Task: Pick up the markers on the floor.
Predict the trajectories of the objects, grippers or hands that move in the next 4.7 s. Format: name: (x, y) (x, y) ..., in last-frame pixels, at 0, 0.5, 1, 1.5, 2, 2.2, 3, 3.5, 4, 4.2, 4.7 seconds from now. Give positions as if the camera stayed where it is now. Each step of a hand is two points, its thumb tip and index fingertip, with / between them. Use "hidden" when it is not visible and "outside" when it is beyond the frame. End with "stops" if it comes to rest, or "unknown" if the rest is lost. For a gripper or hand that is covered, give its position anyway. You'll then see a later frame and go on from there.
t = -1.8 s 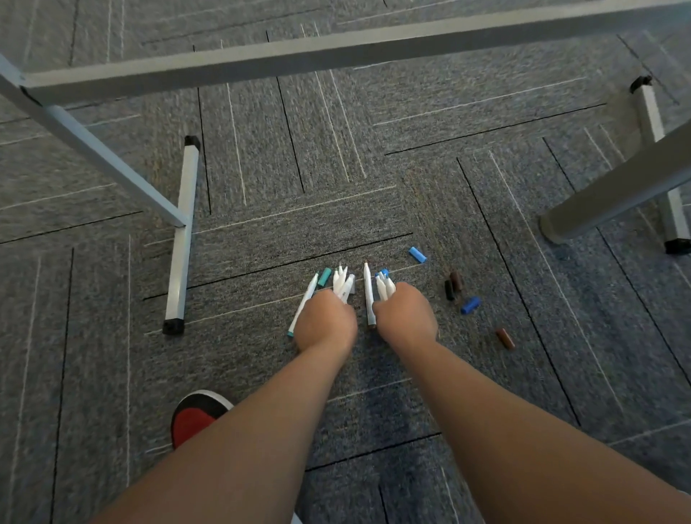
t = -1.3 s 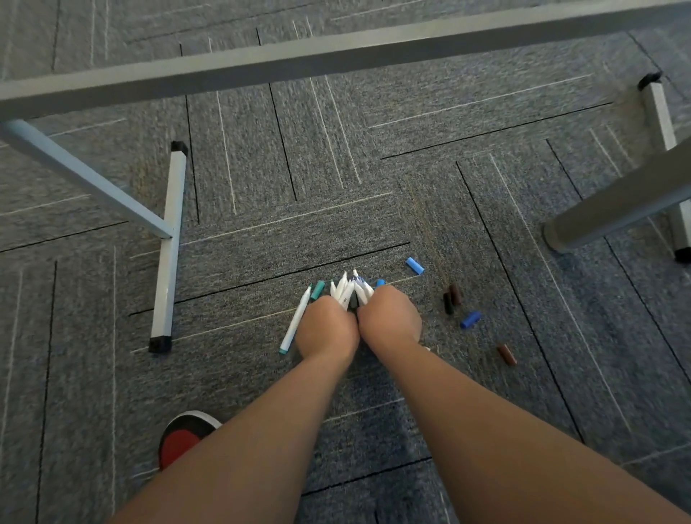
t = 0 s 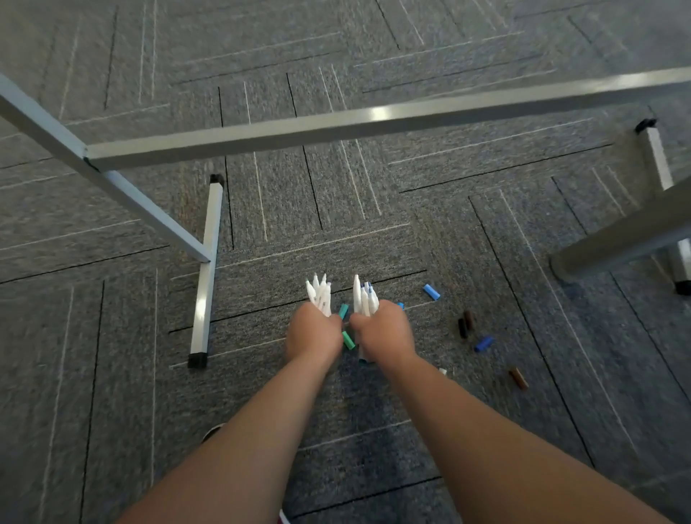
bunch of white markers: (321, 299) (424, 218) hidden hidden hidden hidden hidden hidden hidden hidden hidden
bunch of white markers: (365, 304) outside hidden hidden hidden hidden hidden hidden hidden hidden hidden
left hand: (333, 315)/(324, 315) (568, 220)/(519, 240) unknown
right hand: (355, 317)/(360, 321) outside/(690, 172) unknown

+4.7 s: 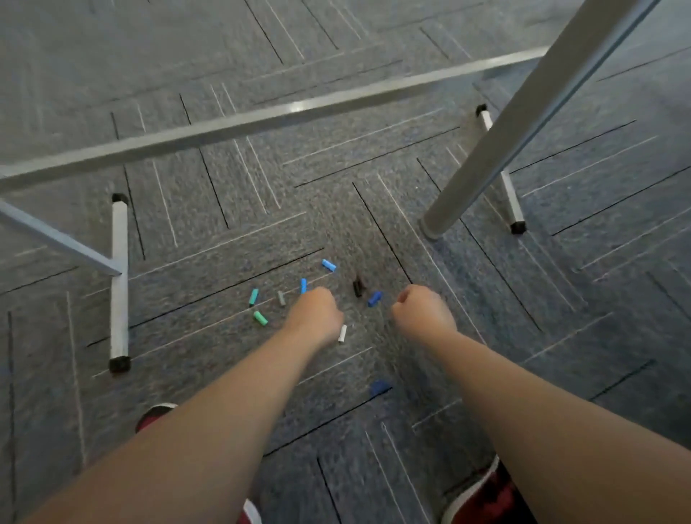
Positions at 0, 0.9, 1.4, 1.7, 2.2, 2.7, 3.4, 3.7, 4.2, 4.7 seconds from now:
pale gray marker cap: (342, 334) hidden hidden hidden hidden (358, 334) hidden hidden hidden hidden
left hand: (331, 310)/(329, 318) (342, 310)/(340, 303) (338, 320)/(340, 314) (372, 360)/(369, 359) (378, 383)/(374, 384) (356, 332)/(348, 345) (323, 336)/(317, 323) (317, 331)/(316, 330) (322, 276)/(318, 290) (323, 269)/(321, 277)
right hand: (399, 303)/(399, 309) (382, 307)/(387, 301) (371, 304)/(376, 308) (391, 329)/(396, 332) (403, 343)/(403, 348) (382, 325)/(383, 339) (359, 316)/(359, 320) (352, 293)/(360, 293) (359, 291)/(360, 286) (364, 279)/(369, 275)

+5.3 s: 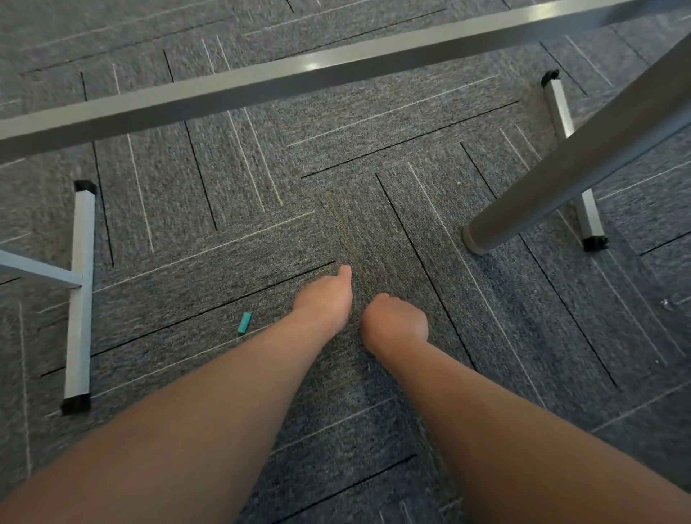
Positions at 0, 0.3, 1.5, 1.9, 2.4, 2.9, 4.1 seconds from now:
teal marker cap: (244, 323) (244, 323) hidden (246, 315) (227, 317) (221, 313) hidden
left hand: (333, 299)/(341, 281) (337, 281)/(328, 286) (254, 315)/(255, 307) (243, 317)/(231, 322) (219, 317)/(212, 328) (217, 312)/(206, 326) unknown
right hand: (383, 315)/(390, 300) (376, 314)/(376, 318) (306, 310)/(308, 324) (275, 317)/(283, 328) (262, 346)/(261, 339) (252, 350)/(249, 352) unknown

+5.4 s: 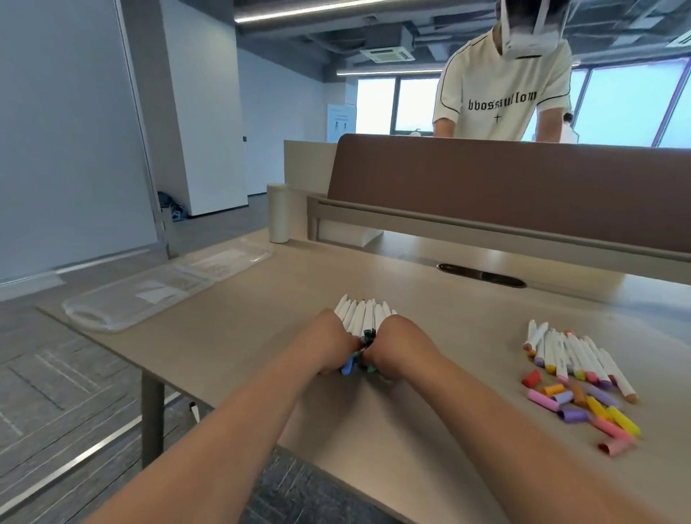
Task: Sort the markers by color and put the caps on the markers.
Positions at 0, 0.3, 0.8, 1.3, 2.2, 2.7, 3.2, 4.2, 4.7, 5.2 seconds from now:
white marker with orange-brown tip: (618, 375) (618, 375) (618, 375) (618, 375) (618, 375) (624, 363) (643, 360) (604, 337) (591, 357) (608, 362)
orange-brown marker cap: (578, 393) (578, 393) (578, 393) (578, 393) (578, 393) (578, 393) (578, 393) (551, 308) (547, 310) (567, 323)
left hand: (359, 336)/(340, 336) (349, 363)/(340, 345) (356, 337)/(354, 338) (377, 322)/(373, 332) (596, 330)/(592, 340) (570, 329)/(572, 341) (584, 374)/(581, 367) (537, 305)/(547, 306) (531, 307)/(546, 308) (549, 310)/(554, 310)
right hand: (362, 350)/(378, 319) (373, 364)/(376, 335) unknown

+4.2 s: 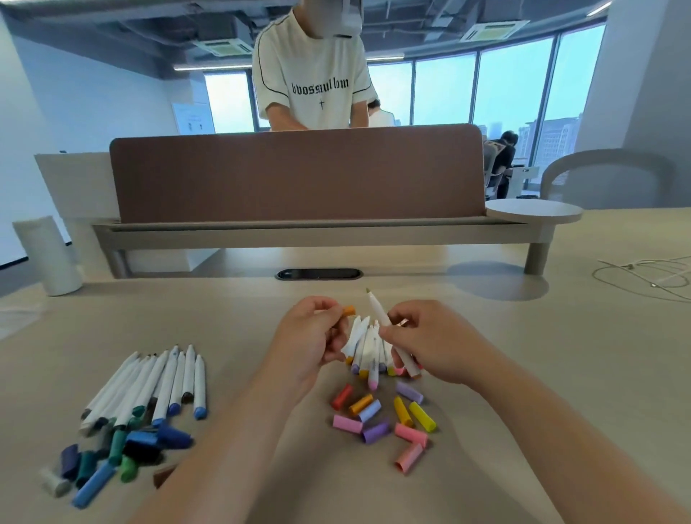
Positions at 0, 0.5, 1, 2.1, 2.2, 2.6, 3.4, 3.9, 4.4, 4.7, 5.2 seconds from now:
white marker with orange-brown tip: (393, 333) (385, 358) (393, 366) (441, 359) (445, 370) stops
orange-brown marker cap: (349, 311) (343, 316) (358, 329) (426, 333) hidden hidden hidden hidden hidden hidden hidden
white marker with red tip: (412, 344) (412, 344) (412, 344) (412, 344) (412, 344) (419, 356) (394, 345) (382, 352) (383, 353) (381, 356) (430, 343)
red marker cap: (342, 397) (342, 397) (342, 397) (342, 397) (342, 397) (342, 397) (343, 345) (343, 314) (345, 316) (348, 320) (406, 307)
left hand: (337, 312)/(345, 310) (330, 316)/(343, 313) (345, 316)/(349, 314) (364, 325)/(375, 318) (358, 322)/(369, 318) (350, 318)/(358, 320) (347, 356)/(339, 368) (331, 314)/(346, 312) (331, 313)/(350, 310) (333, 308)/(340, 311) (368, 309)/(370, 283)
right hand: (382, 325)/(386, 340) (373, 352)/(371, 359) (372, 347)/(384, 376) (435, 332)/(445, 341) (423, 323)/(429, 328) (413, 337)/(418, 339) (386, 341)/(391, 347) (370, 341)/(370, 348) (370, 342)/(368, 348) (365, 339)/(365, 352) (415, 325)/(428, 346)

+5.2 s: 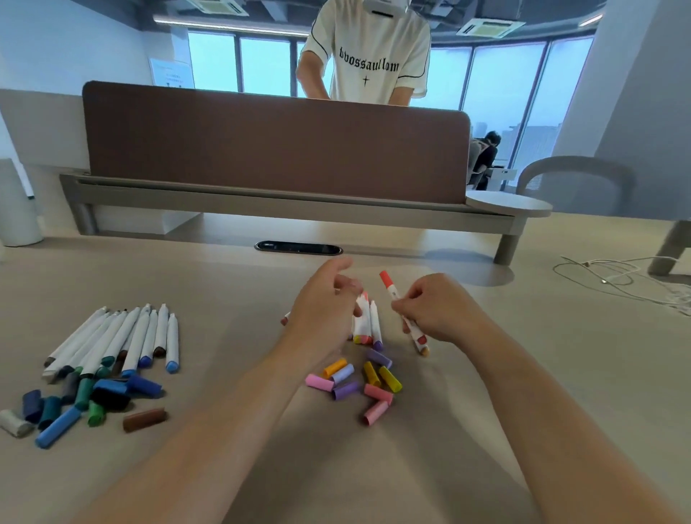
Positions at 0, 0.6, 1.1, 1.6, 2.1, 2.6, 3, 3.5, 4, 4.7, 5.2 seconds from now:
white marker with red tip: (405, 314) (417, 349) (417, 349) (417, 349) (417, 349) (417, 349) (417, 349) (417, 349) (417, 349) (417, 349) hidden
red marker cap: (385, 279) hidden hidden hidden hidden hidden hidden hidden hidden (386, 308) hidden
white marker with purple tip: (375, 324) (375, 324) (381, 316) (387, 304) (388, 309) (387, 309) (362, 327) (354, 337) (360, 335) (401, 323) (409, 346)
purple marker cap: (347, 390) (347, 390) (347, 390) (347, 390) (347, 390) (361, 382) (326, 283) (326, 283) (334, 292) (383, 286) hidden
left hand: (349, 276)/(353, 253) (329, 288)/(348, 292) (337, 298)/(341, 307) (360, 348)/(353, 351) (358, 350)/(353, 352) (361, 378)/(350, 381) (320, 279)/(331, 277) (322, 276)/(328, 271) (327, 278)/(330, 280) (327, 277)/(340, 280) (323, 279)/(339, 284)
right hand: (392, 297)/(402, 317) (389, 302)/(394, 302) (385, 323)/(391, 322) (385, 306)/(388, 312) (383, 305)/(384, 315) (383, 307)/(383, 317) (354, 325)/(357, 333) (339, 338)/(342, 344) (343, 324)/(346, 332) (391, 313)/(403, 319) (381, 306)/(382, 309)

